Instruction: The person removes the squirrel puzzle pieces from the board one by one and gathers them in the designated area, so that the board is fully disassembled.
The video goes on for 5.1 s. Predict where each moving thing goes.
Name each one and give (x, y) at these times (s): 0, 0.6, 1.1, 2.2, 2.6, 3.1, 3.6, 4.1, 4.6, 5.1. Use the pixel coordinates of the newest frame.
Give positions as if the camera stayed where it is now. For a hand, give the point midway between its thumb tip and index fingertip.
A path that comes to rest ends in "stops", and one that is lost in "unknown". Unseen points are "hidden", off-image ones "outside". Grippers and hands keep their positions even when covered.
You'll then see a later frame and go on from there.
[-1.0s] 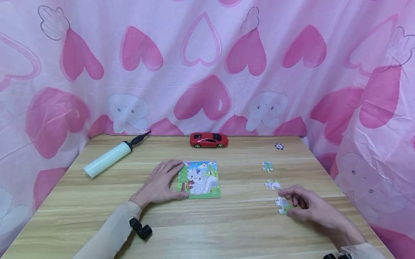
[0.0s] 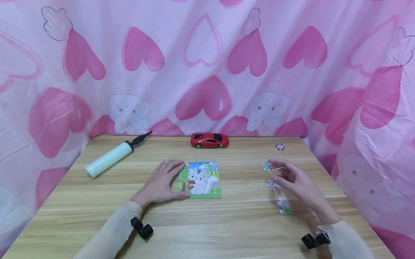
blue sky puzzle piece: (200, 167) (200, 167) (200, 167) (200, 167) (200, 167) (199, 166) (200, 168) (200, 168) (201, 166) (214, 155)
right hand: (273, 170) (240, 151) (218, 151) (203, 170) (201, 171) (200, 171) (200, 170) (201, 172) (202, 168) (217, 156)

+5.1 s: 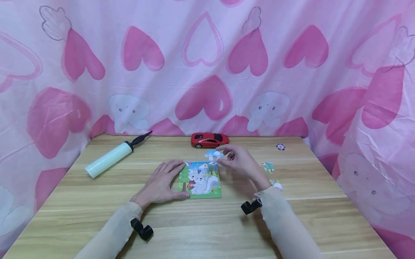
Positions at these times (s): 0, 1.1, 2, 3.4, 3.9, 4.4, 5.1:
blue sky puzzle piece: (214, 155) (244, 150) (246, 163) stops
right hand: (217, 156) (248, 151) (250, 164) (250, 162) (237, 146) (221, 153) (205, 168)

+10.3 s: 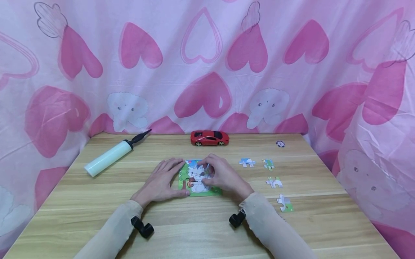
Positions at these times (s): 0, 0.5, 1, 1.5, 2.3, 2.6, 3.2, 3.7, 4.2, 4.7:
squirrel face puzzle piece: (200, 174) (200, 174) (200, 174) (199, 174) (200, 174) (200, 174) (200, 174) (200, 173) (201, 171) (216, 155)
right hand: (199, 174) (199, 175) (199, 175) (199, 175) (200, 175) (200, 174) (199, 174) (199, 174) (200, 171) (218, 155)

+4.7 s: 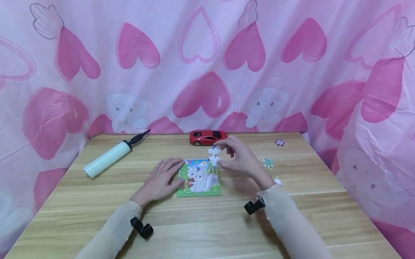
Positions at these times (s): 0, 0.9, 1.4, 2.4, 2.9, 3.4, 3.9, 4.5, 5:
squirrel face puzzle piece: (215, 155) (246, 152) (251, 167) (250, 178) stops
right hand: (217, 155) (250, 153) (255, 167) (254, 178) (255, 180) (245, 160) (223, 155) (206, 172) (200, 184)

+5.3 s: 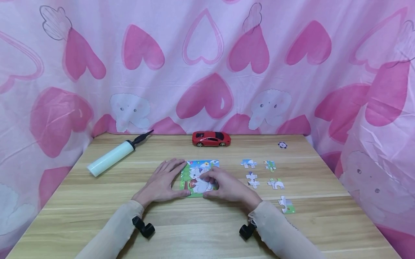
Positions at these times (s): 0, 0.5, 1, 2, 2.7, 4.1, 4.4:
white squirrel body puzzle piece: (201, 187) (202, 187) (203, 186) (204, 183) (226, 160) (259, 175) (261, 188)
right hand: (201, 188) (200, 188) (199, 189) (200, 184) (223, 161) (258, 176) (260, 190)

